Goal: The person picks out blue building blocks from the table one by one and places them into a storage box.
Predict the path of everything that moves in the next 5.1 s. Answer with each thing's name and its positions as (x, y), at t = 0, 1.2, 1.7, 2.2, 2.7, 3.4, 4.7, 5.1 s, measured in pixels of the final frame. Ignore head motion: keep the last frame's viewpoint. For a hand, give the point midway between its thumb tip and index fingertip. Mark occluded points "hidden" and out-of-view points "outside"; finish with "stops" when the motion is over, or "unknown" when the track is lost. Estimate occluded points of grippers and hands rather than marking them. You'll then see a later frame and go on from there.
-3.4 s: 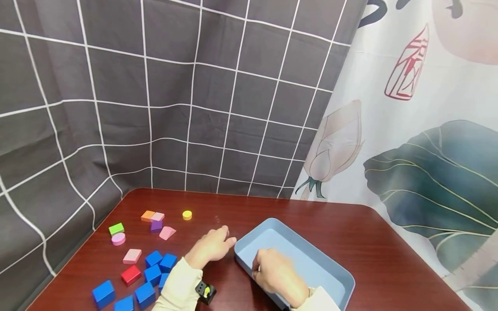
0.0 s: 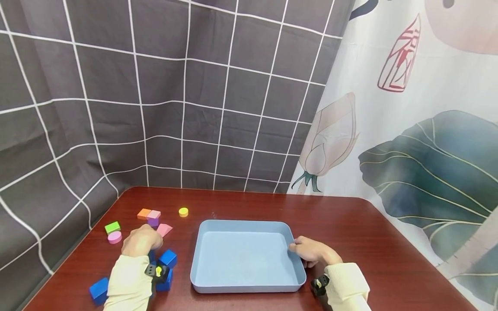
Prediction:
blue cube block: (152, 257) (187, 240) (202, 244) (215, 252) (221, 267) stops
left hand: (155, 244) (191, 232) (206, 235) (221, 245) (228, 260) (232, 252) (176, 259) (175, 263)

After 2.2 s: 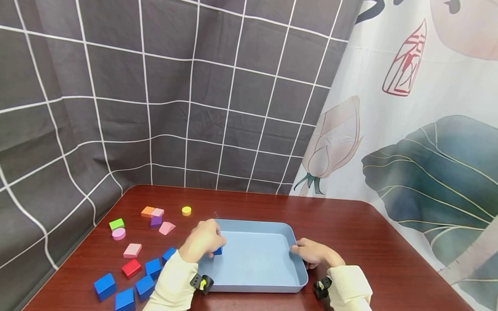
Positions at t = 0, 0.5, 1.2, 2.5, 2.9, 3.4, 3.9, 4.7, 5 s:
blue cube block: (218, 251) (224, 266) stops
blue cube block: (169, 256) (169, 256) (169, 256) (169, 256) (167, 259) (169, 258) (176, 252) (202, 226) (210, 228)
left hand: (224, 244) (230, 259) (234, 251) (180, 257) (178, 260) (179, 259) (186, 248) (208, 230) (217, 231)

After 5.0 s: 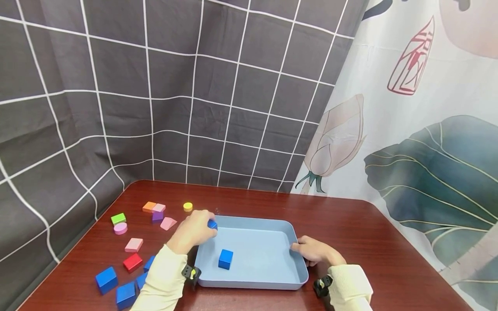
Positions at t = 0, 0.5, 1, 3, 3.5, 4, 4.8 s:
blue cube block: (212, 225) (217, 235) (217, 247) (214, 250) stops
blue cube block: (149, 263) (149, 263) (149, 263) hidden hidden (164, 254) (172, 253)
left hand: (218, 228) (223, 237) (221, 249) unknown

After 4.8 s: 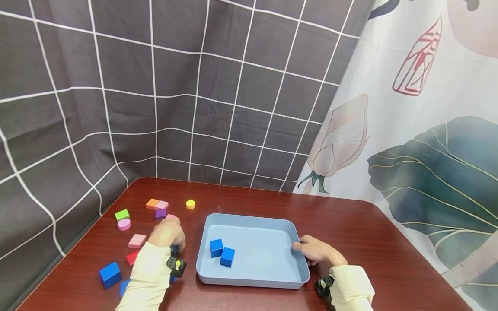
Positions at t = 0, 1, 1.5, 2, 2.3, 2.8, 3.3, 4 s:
blue cube block: (175, 250) (207, 225) (231, 236) (247, 249) (252, 255) (253, 263) (249, 263) (244, 264)
left hand: (180, 244) (207, 229) (231, 239) (245, 255) (250, 259) (250, 264) (252, 265) (245, 249)

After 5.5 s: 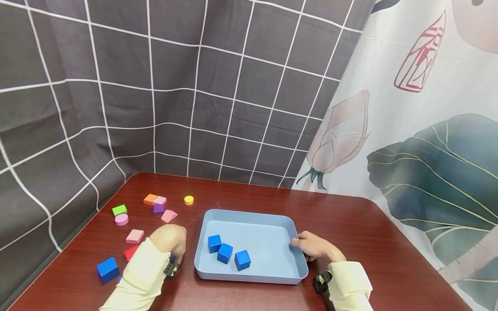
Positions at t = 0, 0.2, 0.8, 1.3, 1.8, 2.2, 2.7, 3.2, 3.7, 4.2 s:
blue cube block: hidden (172, 257) (191, 234) (205, 216) (219, 221) (228, 231) (231, 240) (233, 245) stops
left hand: (175, 260) (179, 255) (189, 235) (208, 220) (226, 222) (235, 232) (237, 246) (236, 250) (238, 252) (236, 237)

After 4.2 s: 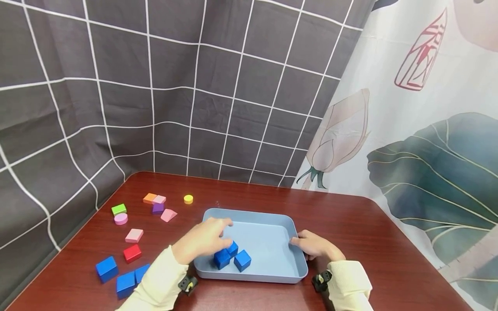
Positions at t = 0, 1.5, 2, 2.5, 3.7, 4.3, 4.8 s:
blue cube block: (142, 274) hidden (169, 262) hidden (193, 223) (204, 218) (218, 226)

